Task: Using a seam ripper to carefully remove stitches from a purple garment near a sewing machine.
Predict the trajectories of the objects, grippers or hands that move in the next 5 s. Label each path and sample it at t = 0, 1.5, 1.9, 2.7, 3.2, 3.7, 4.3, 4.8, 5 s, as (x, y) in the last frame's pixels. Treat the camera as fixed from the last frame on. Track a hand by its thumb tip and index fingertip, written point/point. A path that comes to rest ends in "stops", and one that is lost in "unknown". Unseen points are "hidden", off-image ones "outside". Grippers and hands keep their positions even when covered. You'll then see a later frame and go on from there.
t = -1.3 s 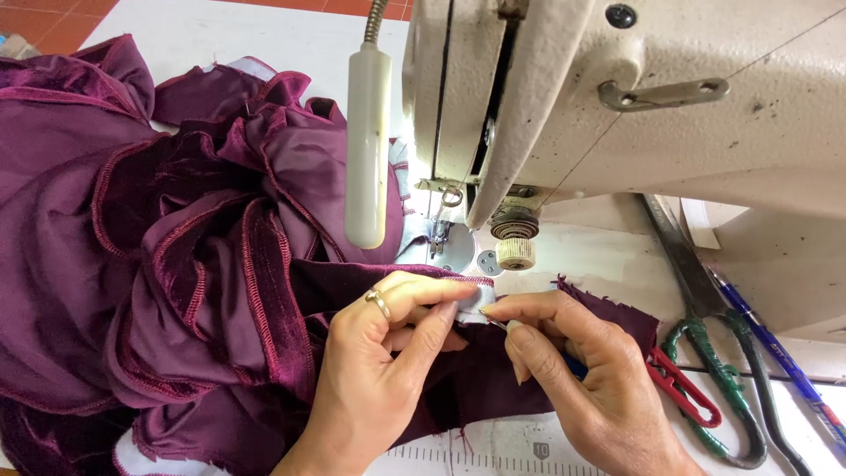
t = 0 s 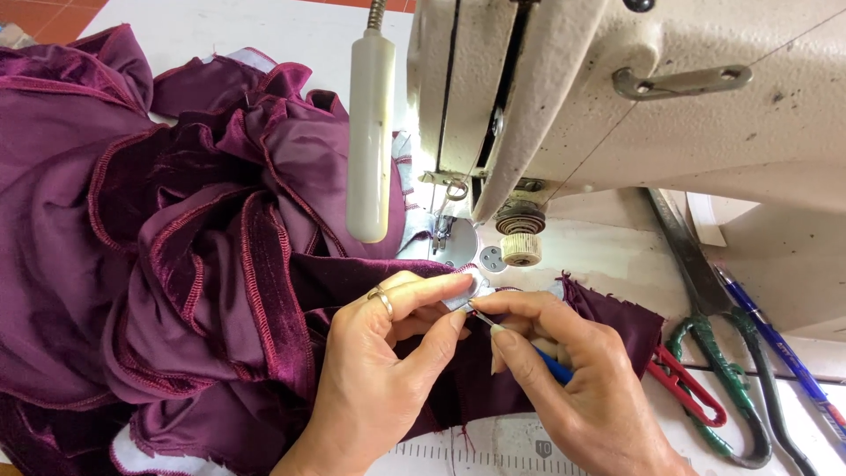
right hand: (499, 337)/(475, 304) (499, 340)/(476, 308) (500, 339)/(478, 308) (500, 339)/(477, 309) (502, 340)/(480, 311) stops

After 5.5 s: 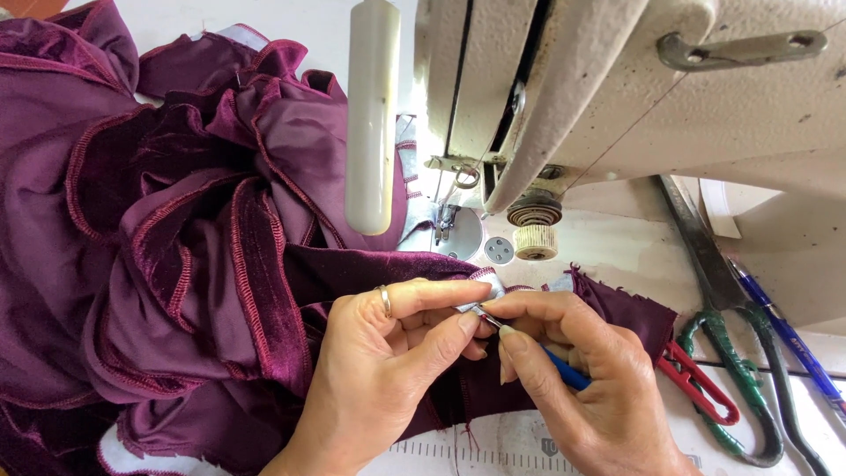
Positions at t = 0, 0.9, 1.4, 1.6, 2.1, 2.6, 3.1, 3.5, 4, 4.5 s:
blue-handled seam ripper: (558, 364) (557, 364) (559, 365) (558, 366) (567, 368) (573, 378) (617, 336) (653, 300) (575, 334) (595, 320)
left hand: (477, 322)/(488, 290) (475, 324)/(488, 288) (477, 324)/(492, 292) (483, 329)/(494, 296) (487, 324)/(494, 305) (489, 335)/(496, 320) (499, 335)/(506, 332) (483, 326)/(490, 328) (480, 322)/(493, 296) (462, 311)/(478, 303)
right hand: (512, 339)/(493, 309) (511, 339)/(490, 308) (513, 341)/(493, 311) (509, 342)/(496, 316) (518, 334)/(491, 301) (522, 339)/(499, 315) (534, 317)/(517, 310) (676, 271)/(637, 272) (528, 329)/(512, 289) (544, 311)/(534, 302)

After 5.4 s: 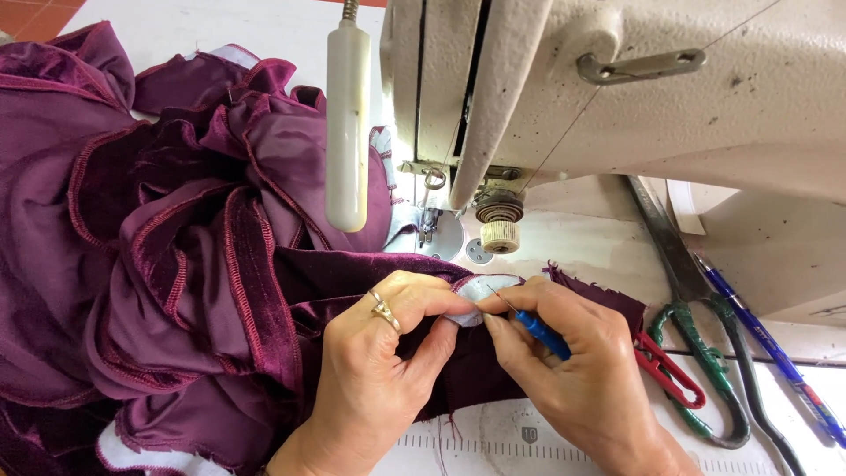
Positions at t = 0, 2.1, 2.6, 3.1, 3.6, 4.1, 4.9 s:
blue-handled seam ripper: (535, 328) (555, 307) (560, 309) (552, 325) (533, 326) (536, 319) (548, 332)
right hand: (492, 322)/(484, 311) (511, 297)/(503, 298) (514, 298)/(509, 302) (504, 305)/(498, 272) (488, 315)/(492, 321) (494, 311)/(491, 314) (523, 300)/(502, 283)

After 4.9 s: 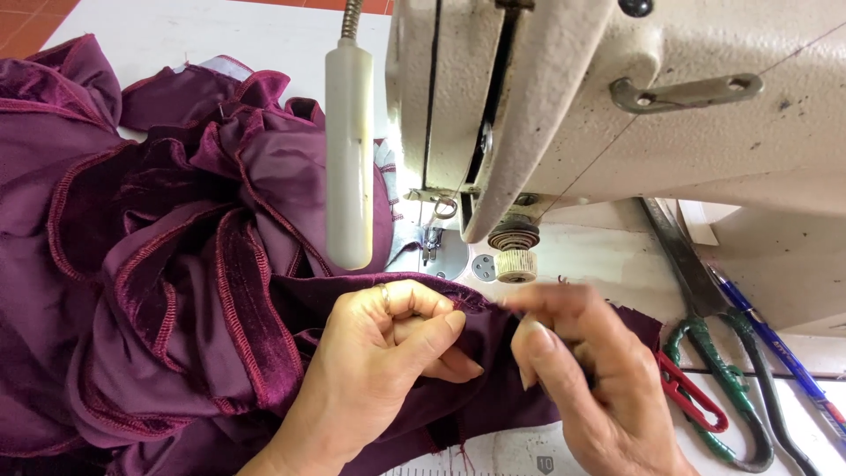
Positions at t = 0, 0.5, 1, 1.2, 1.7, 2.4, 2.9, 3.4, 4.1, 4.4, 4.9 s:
blue-handled seam ripper: (560, 363) (572, 376) (564, 377) (560, 376) (553, 372) (551, 376) (552, 375) (554, 374) (550, 374) (551, 374) (570, 380)
left hand: (466, 318)/(458, 338) (464, 323)/(468, 327) (465, 317)/(465, 326) (461, 310)/(468, 321) (462, 313)/(470, 322) (462, 317)/(470, 329) (467, 322)/(469, 334) (461, 307)/(471, 320) (465, 318)/(471, 324) (468, 318)/(477, 334) (462, 313)/(464, 323)
right hand: (534, 332)/(510, 310) (514, 337)/(478, 307) (508, 339)/(472, 310) (507, 339)/(474, 304) (502, 341)/(476, 308) (502, 346)/(475, 314) (543, 322)/(512, 309) (507, 341)/(485, 313) (500, 346)/(484, 314) (502, 343)/(486, 319) (516, 337)/(491, 314)

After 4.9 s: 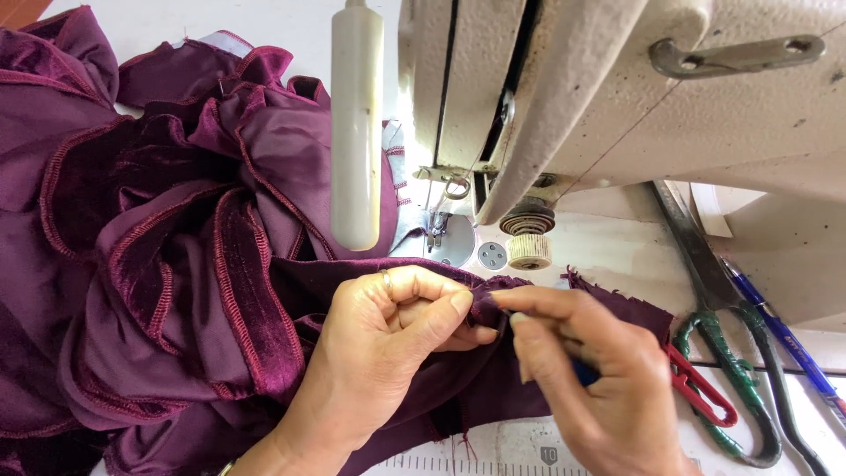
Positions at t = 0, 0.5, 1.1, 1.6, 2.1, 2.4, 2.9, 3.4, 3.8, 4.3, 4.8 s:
blue-handled seam ripper: (580, 370) (567, 368) (562, 365) (560, 366) (564, 355) (567, 349) (571, 339) (582, 330) (555, 340) (560, 326) (548, 341)
left hand: (469, 299)/(471, 310) (471, 298)/(475, 312) (474, 301)/(481, 317) (482, 307)/(482, 334) (487, 321)/(485, 332) (481, 306)/(484, 321) (490, 323)/(487, 338) (485, 316)/(486, 319) (483, 317)/(482, 320) (520, 347)/(492, 303) (489, 308)/(484, 308)
right hand: (525, 326)/(499, 301) (513, 331)/(493, 303) (510, 333)/(493, 304) (507, 332)/(497, 311) (560, 314)/(534, 291) (550, 311)/(523, 303) (528, 330)/(537, 348) (536, 308)/(537, 333) (481, 341)/(496, 309) (529, 323)/(517, 314) (483, 344)/(501, 336)

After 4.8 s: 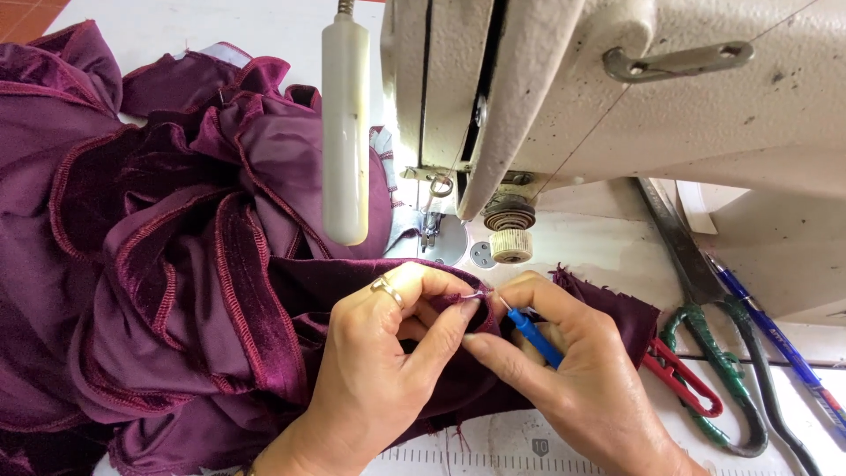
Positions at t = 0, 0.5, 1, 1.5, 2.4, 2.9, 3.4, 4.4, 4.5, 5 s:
blue-handled seam ripper: (531, 335) (538, 314) (525, 318) (547, 357) (547, 358) (547, 356) (554, 324) (493, 316) (486, 316) (543, 361)
left hand: (472, 302)/(468, 302) (484, 312)/(476, 304) (457, 295)/(445, 318) (455, 292)/(469, 297) (464, 296)/(468, 302) (465, 300)/(464, 309) (461, 303)/(462, 307) (461, 296)/(455, 314) (461, 293)/(458, 310) (457, 293)/(464, 307)
right hand: (470, 338)/(487, 331) (503, 314)/(492, 313) (536, 326)/(484, 284) (499, 325)/(470, 281) (500, 325)/(473, 285) (500, 323)/(474, 294) (511, 311)/(498, 286) (511, 320)/(471, 298) (499, 327)/(463, 287) (494, 325)/(469, 279)

